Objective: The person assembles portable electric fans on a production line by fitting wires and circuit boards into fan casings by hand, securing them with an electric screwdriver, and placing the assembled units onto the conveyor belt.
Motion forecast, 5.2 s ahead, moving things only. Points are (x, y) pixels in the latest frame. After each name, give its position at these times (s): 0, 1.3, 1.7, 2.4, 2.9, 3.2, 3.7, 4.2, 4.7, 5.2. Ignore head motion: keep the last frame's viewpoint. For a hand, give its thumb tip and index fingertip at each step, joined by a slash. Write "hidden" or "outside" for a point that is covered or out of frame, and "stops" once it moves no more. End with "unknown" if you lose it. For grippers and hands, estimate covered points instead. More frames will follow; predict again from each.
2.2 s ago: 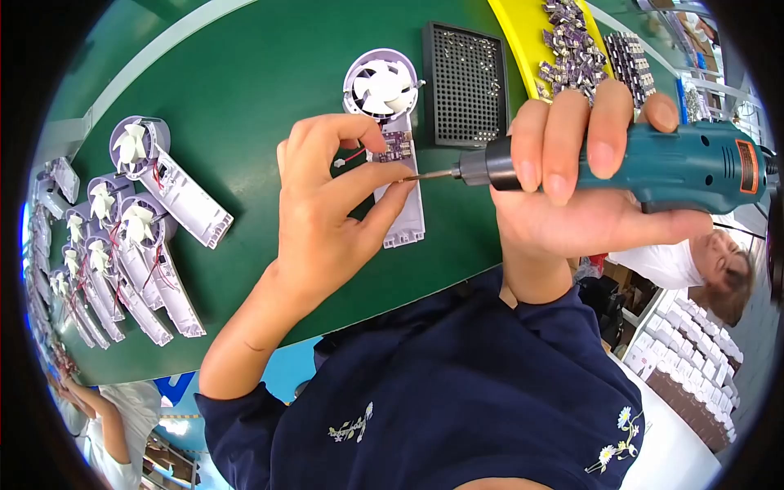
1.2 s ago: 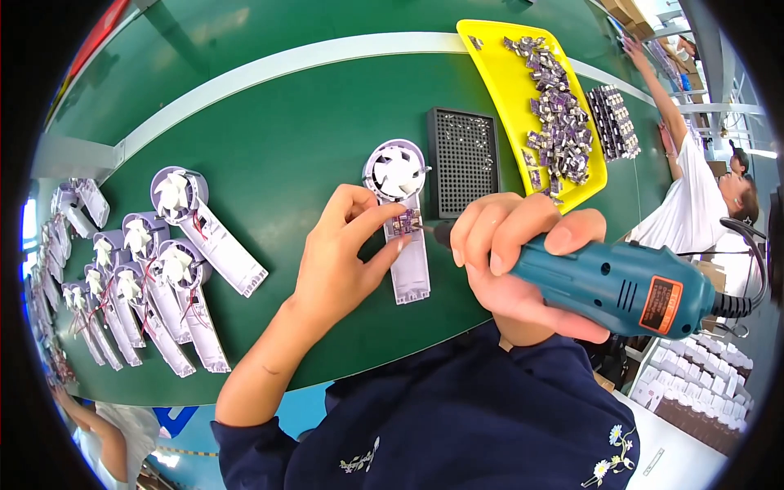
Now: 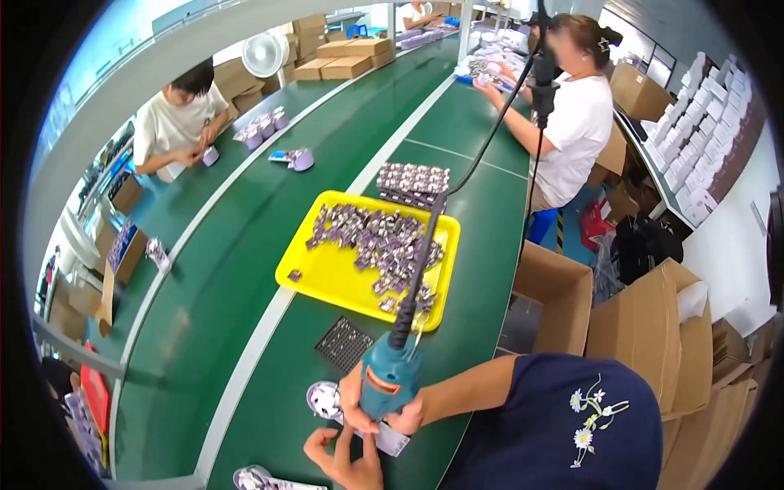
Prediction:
teal electric screwdriver: (388, 377) (385, 358) (411, 409) (395, 429) (395, 403) (435, 327) (467, 305) (489, 290) (489, 289) (472, 294)
lilac fan casing: (353, 416) (354, 406) (356, 414) (367, 412) (356, 408) (323, 422) (232, 346) (180, 252) (164, 241) (168, 248)
left hand: (369, 433)/(353, 432) (404, 438)/(392, 436) (378, 430)/(347, 413) (375, 422)/(359, 411) (360, 415)/(350, 404) (325, 429)/(313, 417) (228, 348)/(223, 339) (179, 249)/(177, 245) (161, 245)/(161, 244) (200, 338)/(187, 331)
right hand: (431, 409)/(345, 397) (443, 355)/(359, 396) (472, 428)/(377, 410) (449, 456)/(358, 434) (405, 442)/(348, 418) (459, 317)/(418, 350) (485, 294)/(451, 324) (507, 282)/(475, 311) (511, 302)/(478, 328) (490, 284)/(457, 306)

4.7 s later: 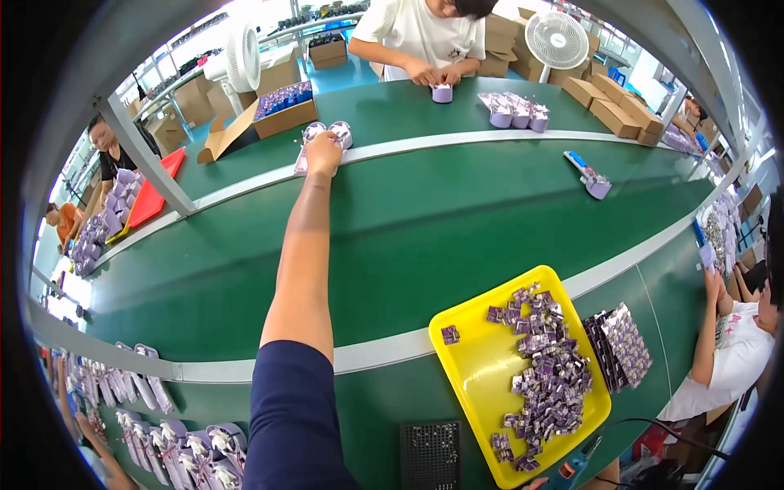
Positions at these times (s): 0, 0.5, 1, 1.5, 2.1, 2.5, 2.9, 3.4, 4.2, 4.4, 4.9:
teal electric screwdriver: (567, 469) (557, 475) (550, 472) (568, 413) (463, 292) (455, 303) (444, 457) (390, 450) (406, 451) (372, 456) (368, 446)
lilac fan casing: (339, 138) (339, 156) stops
lilac fan casing: (249, 463) (249, 463) (249, 463) (298, 453) (358, 457) (364, 470) (364, 468) (368, 475) (356, 471) (356, 476) (351, 478)
small purple circuit board: hidden hidden hidden hidden hidden hidden (411, 474) (373, 466) (380, 466) (364, 470) (360, 463)
left hand: (334, 139)/(335, 137) (300, 301)/(292, 275) (254, 465)/(237, 445) (287, 440)/(288, 431) (357, 453)/(362, 448) (361, 462)/(367, 458) (357, 455)/(362, 451) (372, 470)/(370, 467) (356, 462)/(354, 455) (348, 457)/(349, 451) (346, 457)/(350, 452)
right hand: outside/(526, 486) (575, 480)/(540, 472) (575, 465)/(541, 462) (536, 444)/(543, 419) (465, 328)/(472, 290) (464, 328)/(472, 309) (414, 477)/(422, 452) (375, 476)/(390, 452) (387, 473)/(393, 450) (372, 473)/(375, 454) (367, 467)/(372, 450)

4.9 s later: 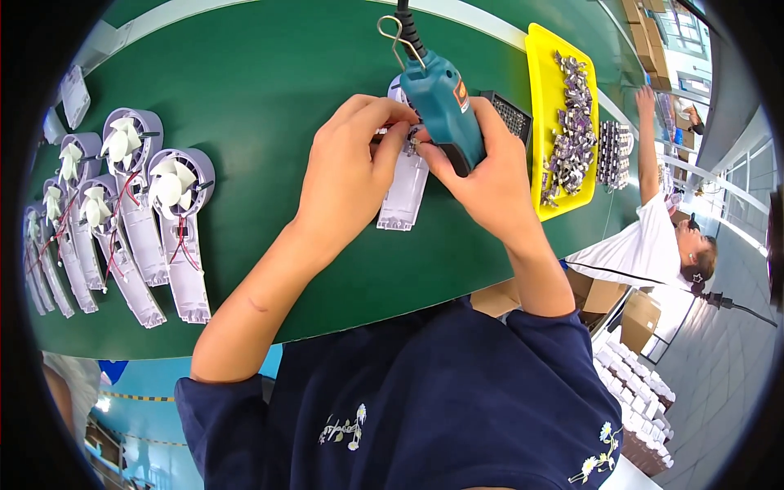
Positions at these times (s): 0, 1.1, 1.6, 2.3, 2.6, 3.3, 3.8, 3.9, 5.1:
teal electric screwdriver: (443, 110) (439, 124) (438, 126) (656, 209) (623, 167) (621, 164) (653, 212) (654, 214) (628, 220)
lilac fan casing: (407, 159) (413, 150) (402, 147) (419, 139) (426, 141) (431, 143) (455, 137) (453, 139) (439, 139)
small purple circuit board: (414, 138) (415, 144) (407, 143) (420, 137) (427, 141) (432, 144) (459, 133) (457, 135) (443, 140)
left hand: (402, 123)/(407, 118) (414, 149)/(417, 127) (402, 152)/(407, 125) (423, 151)/(426, 126) (426, 156)/(430, 130) (431, 160)/(435, 133) (455, 170)/(472, 144) (454, 170)/(468, 149) (432, 161)/(443, 128)
right hand: (425, 146)/(446, 117) (437, 158)/(450, 124) (428, 170)/(434, 134) (647, 261)/(671, 169) (624, 217)/(609, 128) (626, 214)/(609, 125) (659, 279)/(671, 179) (660, 278)/(668, 180) (622, 290)/(643, 184)

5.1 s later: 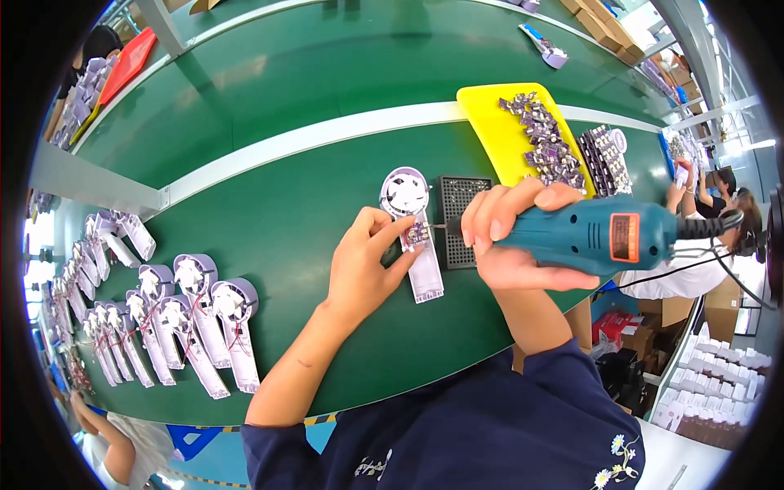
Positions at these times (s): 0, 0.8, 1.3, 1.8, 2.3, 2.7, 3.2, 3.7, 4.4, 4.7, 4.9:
teal electric screwdriver: (570, 235) (548, 240) (502, 243) (486, 201) (462, 241) (422, 246) (491, 243) (521, 230) (547, 296) (550, 298) (537, 306)
lilac fan casing: (414, 233) (417, 234) (414, 234) (411, 254) (407, 235) (401, 234) (438, 241) (475, 218) outside outside outside
small purple circuit board: (416, 233) (418, 232) hidden hidden hidden (382, 238) (438, 248) (472, 225) hidden hidden hidden
left hand: (415, 253)/(411, 224) (412, 250)/(412, 225) (400, 247)/(408, 228) (395, 236)/(396, 228) (385, 235)/(382, 228) (358, 239)/(362, 230) (418, 246)/(419, 233) (456, 221)/(458, 203) outside outside outside
right hand: (606, 306)/(557, 194) (566, 309)/(507, 211) (480, 294)/(442, 220) (500, 259)/(451, 191) (447, 266)/(439, 249) (407, 276)/(408, 258) (449, 268)/(462, 246) (481, 241)/(487, 231) (537, 305)/(521, 297) (530, 317)/(525, 323) (528, 315)/(521, 309)

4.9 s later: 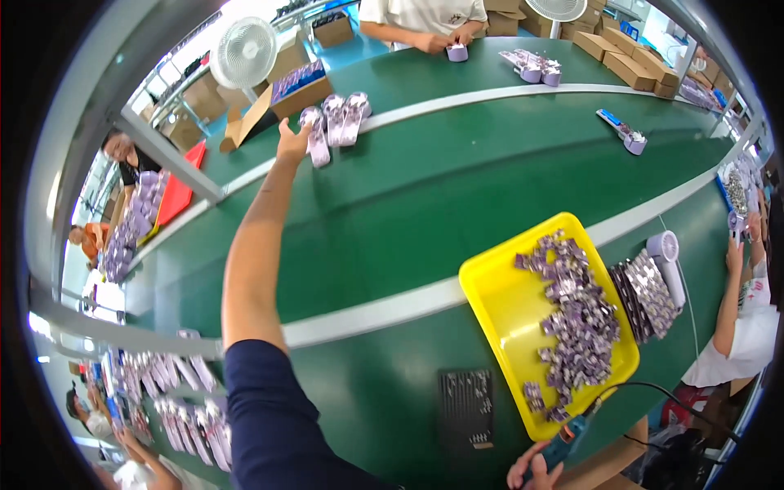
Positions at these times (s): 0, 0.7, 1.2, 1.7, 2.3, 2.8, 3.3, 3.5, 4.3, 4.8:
teal electric screwdriver: (557, 448) (563, 442) (561, 443) (557, 447) (573, 417) (561, 220) (555, 212) (545, 215) (433, 424) (431, 415)
lilac fan casing: (283, 463) (283, 463) (283, 463) (283, 463) (375, 445) (407, 427) (410, 433) (405, 432) (398, 440) (393, 449)
left hand: (305, 126)/(288, 120) (249, 411)/(212, 398) (266, 392)/(234, 383) (292, 429)/(262, 411) (364, 438)/(372, 430) (397, 422)/(403, 415) (396, 428)/(402, 421) (392, 425)/(395, 417) (395, 425)/(396, 422) (399, 428)/(402, 423)
right hand: (546, 458)/(541, 451) (554, 439)/(549, 426) (554, 440)/(549, 426) (548, 446)/(544, 430) (546, 439)/(556, 403) (563, 258)/(568, 230) (556, 248)/(563, 223) (552, 250)/(558, 230) (424, 451)/(434, 436) (422, 439)/(429, 415)

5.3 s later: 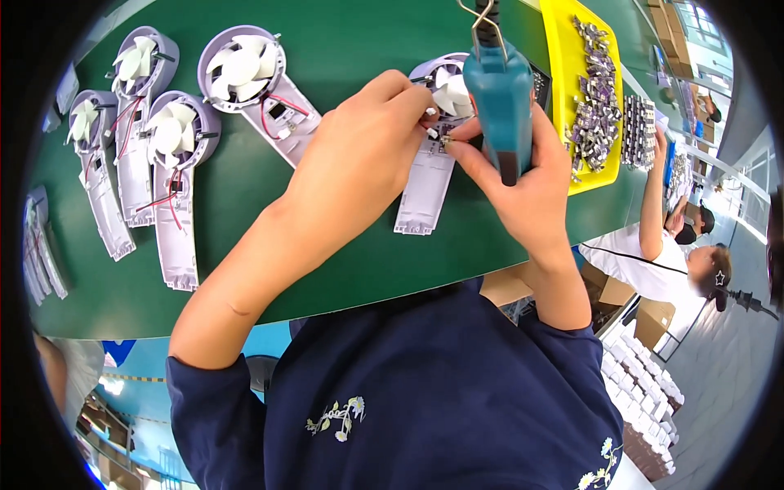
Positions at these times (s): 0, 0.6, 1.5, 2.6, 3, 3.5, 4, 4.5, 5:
teal electric screwdriver: (502, 110) (465, 116) (469, 116) (657, 227) (644, 222) (639, 218) (640, 230) (640, 289) (622, 277)
lilac fan casing: (434, 147) (430, 150) (427, 150) (424, 136) (420, 137) (422, 136) (442, 147) (450, 146) (451, 150)
small purple circuit board: (441, 138) (431, 142) (429, 141) (425, 142) (421, 145) (424, 145) (443, 154) (453, 154) (455, 157)
left hand: (412, 124)/(421, 110) (415, 127)/(420, 115) (413, 130)/(419, 115) (413, 158)/(427, 128) (407, 160)/(420, 127) (409, 160)/(422, 127) (428, 168)/(442, 138) (440, 167)/(448, 139) (440, 176)/(453, 142)
right hand: (457, 144)/(480, 113) (438, 153)/(462, 120) (440, 152)/(465, 126) (673, 302)/(696, 205) (648, 290)/(657, 191) (644, 284)/(650, 185) (622, 290)/(640, 189) (631, 354)/(659, 265) (605, 341)/(622, 233)

